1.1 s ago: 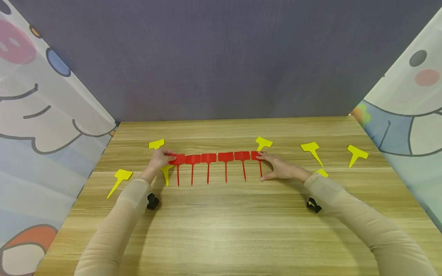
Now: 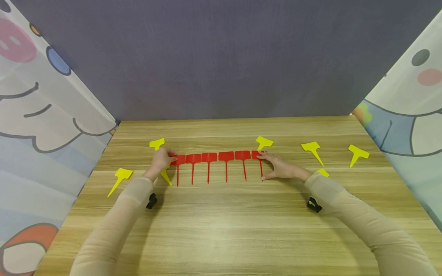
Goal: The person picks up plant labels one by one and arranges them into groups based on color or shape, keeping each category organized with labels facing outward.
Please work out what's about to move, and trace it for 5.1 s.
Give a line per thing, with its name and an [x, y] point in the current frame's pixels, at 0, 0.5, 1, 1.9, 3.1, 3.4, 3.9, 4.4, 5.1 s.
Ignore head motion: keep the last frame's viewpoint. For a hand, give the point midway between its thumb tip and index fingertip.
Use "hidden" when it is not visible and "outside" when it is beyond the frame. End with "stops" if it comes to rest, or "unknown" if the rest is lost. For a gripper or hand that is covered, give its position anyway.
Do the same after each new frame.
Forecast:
left hand: [173, 159] [173, 159] [173, 159] [165, 154] [157, 167] stops

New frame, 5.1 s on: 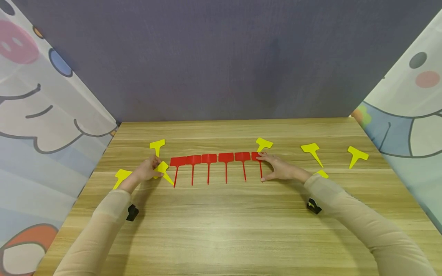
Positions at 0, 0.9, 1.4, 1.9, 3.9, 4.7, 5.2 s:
yellow plant label: [162, 171] [157, 168] [155, 166] [158, 170] [168, 194] [166, 196] [165, 198]
left hand: [157, 170] [148, 162] [146, 160] [151, 165] [167, 188] [165, 192] [165, 194]

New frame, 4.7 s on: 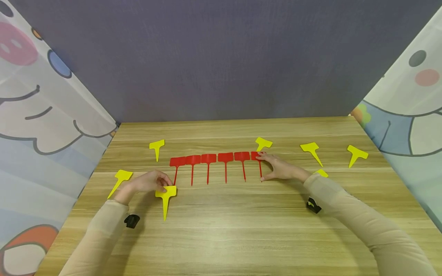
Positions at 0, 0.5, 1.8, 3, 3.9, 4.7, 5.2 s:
left hand: [164, 192] [165, 195] [162, 195] [141, 176] [122, 174] stops

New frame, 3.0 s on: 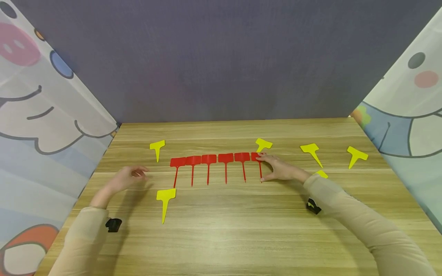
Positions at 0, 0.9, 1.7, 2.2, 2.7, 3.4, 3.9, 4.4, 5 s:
yellow plant label: [121, 179] [121, 179] [121, 179] [122, 179] [122, 179] [122, 179] [121, 179] [128, 171] [144, 171]
left hand: [141, 176] [122, 174] [120, 173] [120, 175] [121, 176] [118, 177] [115, 175] [120, 168] [134, 167]

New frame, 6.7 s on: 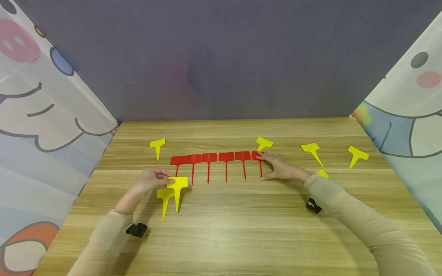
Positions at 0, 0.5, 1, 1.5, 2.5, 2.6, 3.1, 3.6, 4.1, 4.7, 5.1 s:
yellow plant label: [178, 187] [182, 193] [185, 196] stops
left hand: [169, 182] [176, 188] [178, 192] [178, 192] [180, 192] [180, 192] [180, 186] [176, 174] [167, 164] [159, 152] [156, 147]

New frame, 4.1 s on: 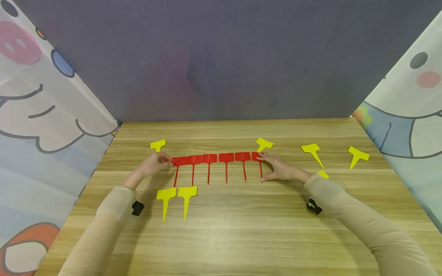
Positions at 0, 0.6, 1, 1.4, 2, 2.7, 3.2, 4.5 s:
left hand: [168, 165] [160, 153] [156, 147] [156, 144] [156, 143] [153, 146] [153, 147] [150, 144]

